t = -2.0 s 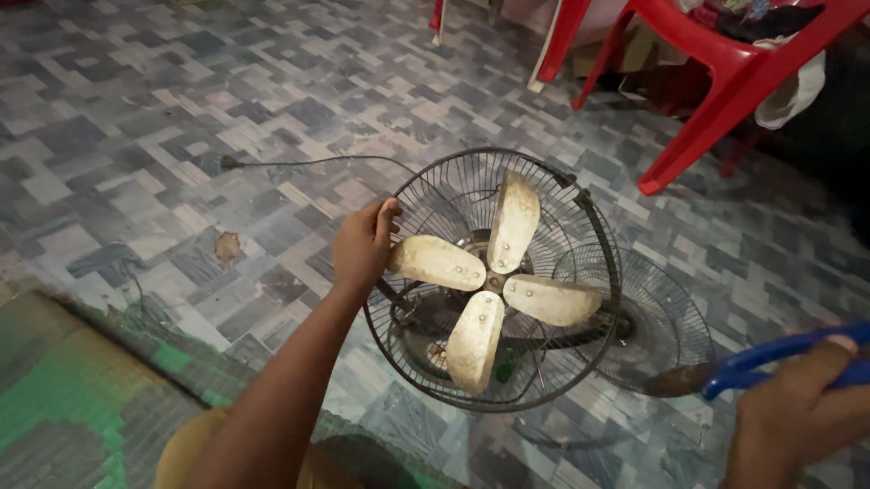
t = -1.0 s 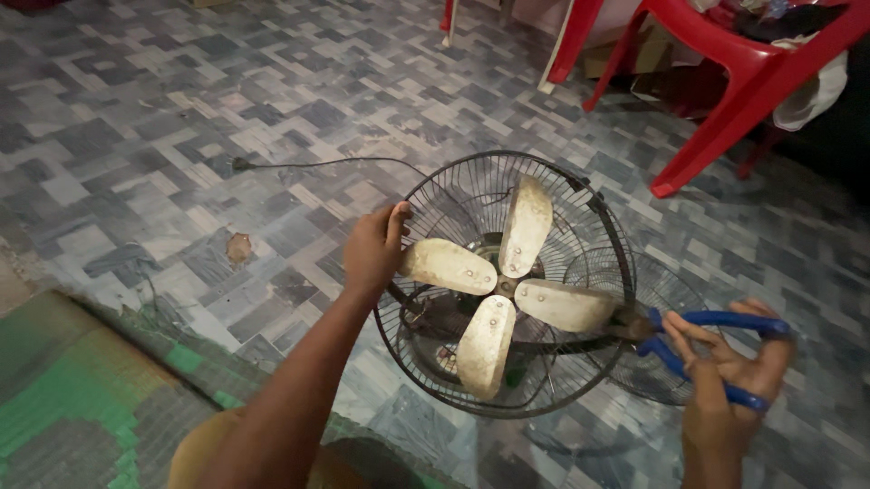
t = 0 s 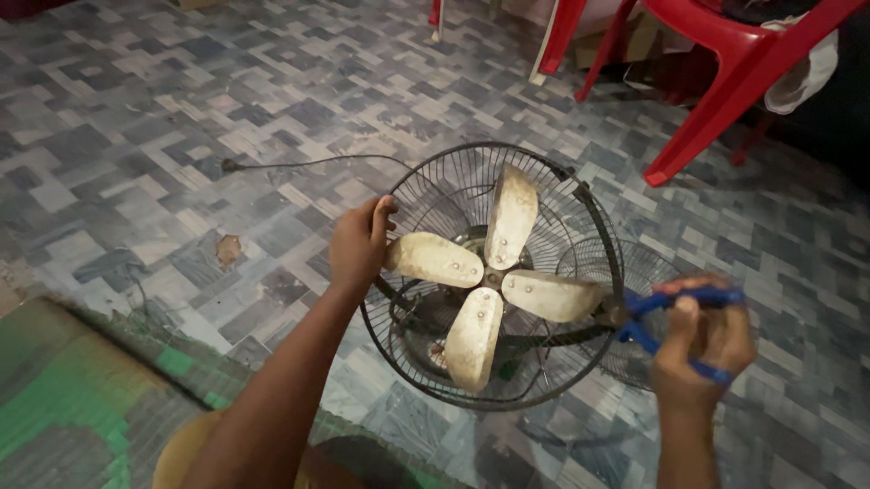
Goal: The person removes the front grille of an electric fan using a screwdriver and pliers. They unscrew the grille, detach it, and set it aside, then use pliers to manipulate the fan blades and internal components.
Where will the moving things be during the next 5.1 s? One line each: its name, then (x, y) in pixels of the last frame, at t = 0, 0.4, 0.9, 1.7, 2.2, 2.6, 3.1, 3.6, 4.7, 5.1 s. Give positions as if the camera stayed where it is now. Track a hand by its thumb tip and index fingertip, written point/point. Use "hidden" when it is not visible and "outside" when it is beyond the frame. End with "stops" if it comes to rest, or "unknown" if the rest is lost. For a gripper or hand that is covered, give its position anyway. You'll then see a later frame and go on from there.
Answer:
blue-handled pliers: (650, 318) (641, 258) (648, 283) (647, 342) (651, 278) (652, 262) (683, 314) (661, 332) (650, 325) (651, 292)
right hand: (678, 290)/(684, 285) (665, 183)/(646, 196) (680, 250)/(682, 229) (679, 347)/(699, 334) (712, 203)/(681, 219) (687, 205)/(675, 206) (726, 342)/(765, 278) (683, 364)/(740, 304) (686, 342)/(703, 307) (741, 243)/(693, 248)

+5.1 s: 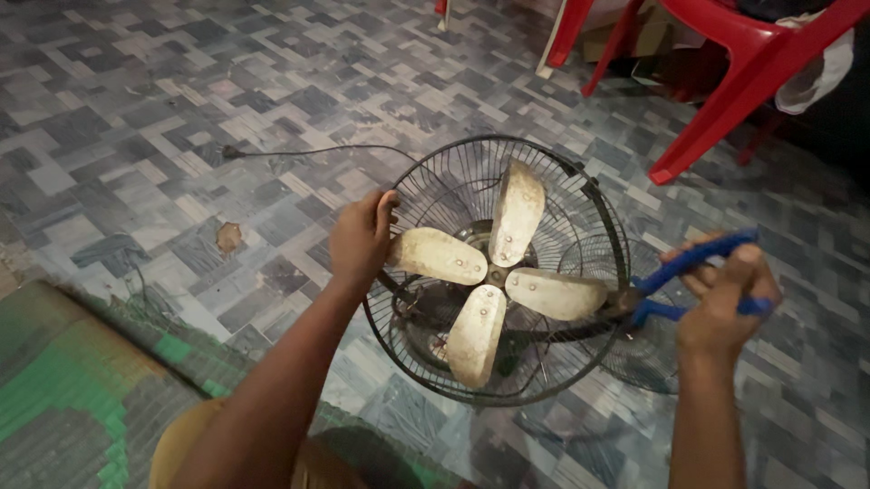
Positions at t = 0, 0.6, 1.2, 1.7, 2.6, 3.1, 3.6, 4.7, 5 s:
blue-handled pliers: (658, 293) (645, 248) (639, 238) (653, 279) (640, 355) (636, 339) (648, 314) (655, 260) (630, 240)
right hand: (753, 246)/(703, 250) (695, 164)/(665, 187) (669, 159)/(646, 181) (673, 245)/(678, 217) (641, 361)/(688, 355) (661, 341)/(666, 329) (704, 296)/(667, 289) (716, 187)/(680, 203) (654, 161)/(631, 186)

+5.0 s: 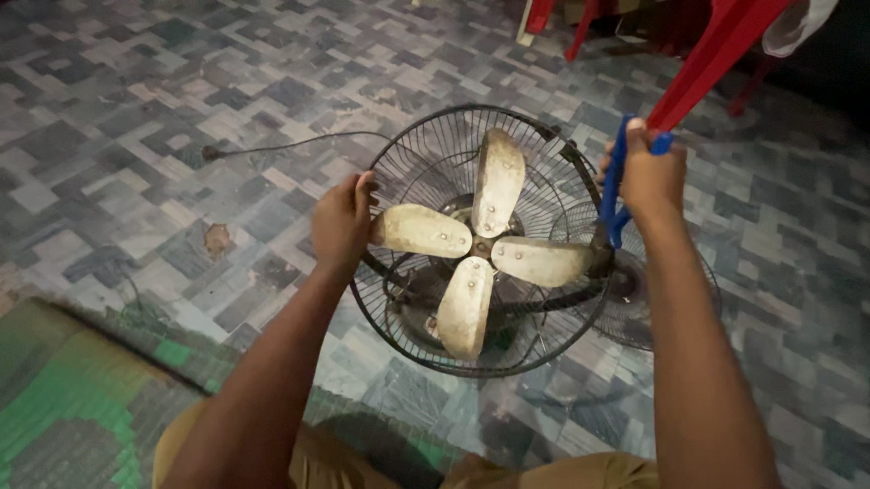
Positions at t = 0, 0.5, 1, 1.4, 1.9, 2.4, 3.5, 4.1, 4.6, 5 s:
blue-handled pliers: (616, 198) (621, 213) (652, 275) (643, 303) (671, 339) (645, 308) (531, 245) (440, 245) (403, 220) (381, 207)
left hand: (365, 175)/(369, 184) (366, 174)/(371, 186) (367, 174)/(370, 185) (365, 174)/(369, 187) (366, 174)/(369, 187) (367, 173)/(371, 186) (336, 174)/(369, 188) (320, 186)/(363, 191) stops
right hand: (634, 114)/(613, 142) (620, 167)/(625, 159) (686, 274)/(705, 233) (665, 351)/(699, 292) (721, 368)/(740, 332) (671, 345)/(695, 308) (578, 275)/(576, 263) (471, 265)/(488, 202) (420, 224)/(448, 171) (380, 206)/(391, 159)

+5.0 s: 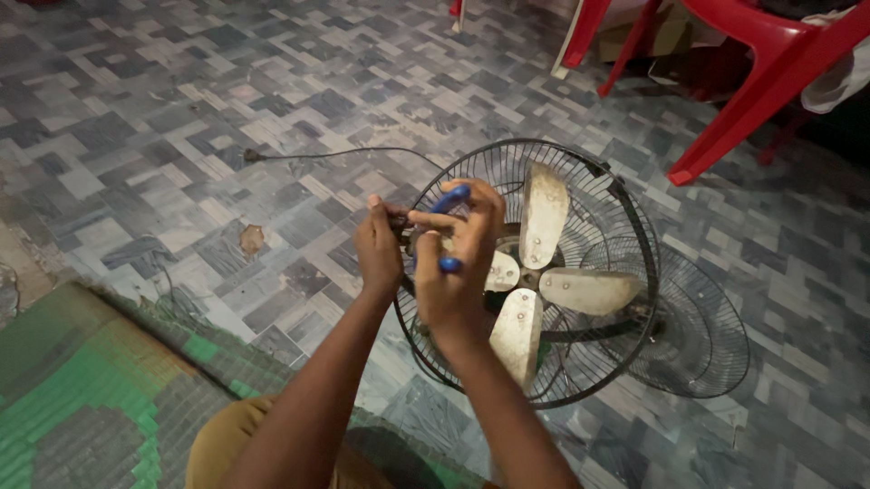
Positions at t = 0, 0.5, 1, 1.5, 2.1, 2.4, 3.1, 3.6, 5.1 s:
blue-handled pliers: (438, 231) (390, 258) (422, 194) (442, 244) (692, 321) (746, 332) (689, 286) (674, 307) (651, 208)
left hand: (372, 198)/(405, 214) (377, 211)/(403, 220) (376, 202)/(405, 215) (384, 201)/(404, 211) (425, 208)/(408, 216) stops
right hand: (436, 230)/(453, 186) (376, 245)/(397, 206) (403, 163)/(417, 171) (478, 176)/(465, 185) (834, 317)/(807, 322) (818, 278)/(822, 291) (659, 277)/(679, 276) (653, 293)/(666, 296) (659, 152)/(688, 145)

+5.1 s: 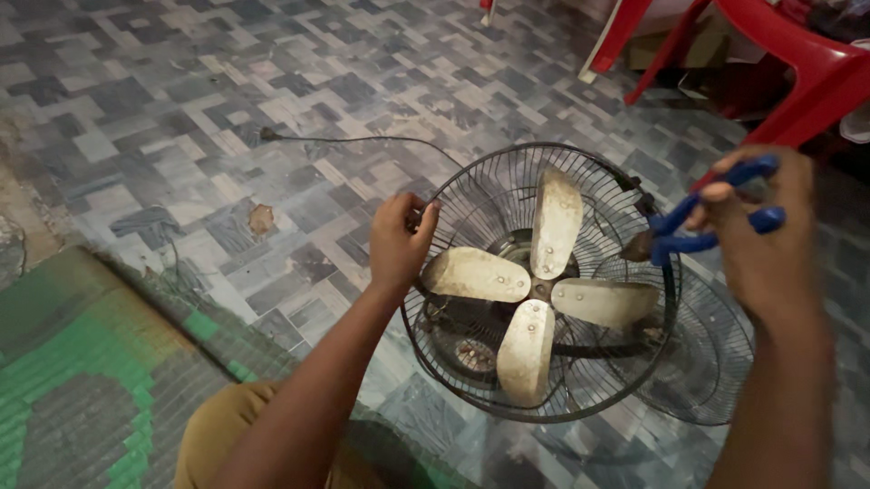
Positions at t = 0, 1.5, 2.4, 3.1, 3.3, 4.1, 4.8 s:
blue-handled pliers: (682, 231) (625, 253) (621, 259) (620, 260) (623, 259) (834, 365) (641, 395)
right hand: (699, 173)/(731, 168) (638, 267)/(623, 224) (631, 260)/(627, 219) (630, 260)/(627, 228) (635, 260)/(633, 230) (848, 354)/(844, 363) (692, 340)/(691, 346)

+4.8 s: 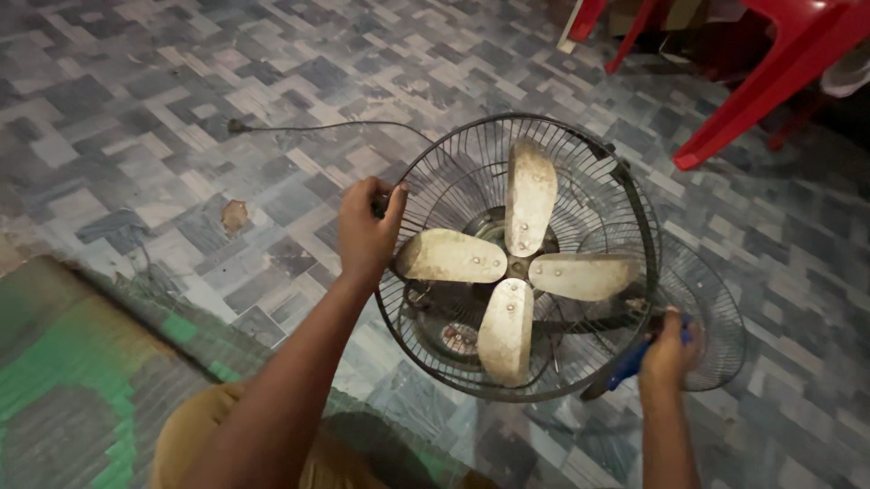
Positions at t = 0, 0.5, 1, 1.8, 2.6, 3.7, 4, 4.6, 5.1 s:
blue-handled pliers: (628, 367) (596, 406) (576, 413) (762, 342) (663, 260) (675, 293) (697, 348) (628, 361) (671, 338)
electric fan with four cream blades: (518, 268) (512, 265) (499, 271) (466, 263) (472, 253) (481, 256) stops
left hand: (404, 188)/(387, 198) (400, 184)/(384, 196) (404, 178)/(385, 186) (425, 146)/(417, 147) (390, 195)/(379, 169) (619, 335)/(628, 264) (629, 331)/(656, 303) (607, 338)/(627, 312) (439, 259)/(381, 215)
right hand: (675, 310)/(675, 315) (606, 342)/(613, 336) (559, 340)/(554, 333) (838, 354)/(857, 338) (739, 273)/(776, 258) (794, 326)/(821, 311) (799, 357)/(829, 338) (628, 389)/(663, 332) (608, 345)/(609, 344)

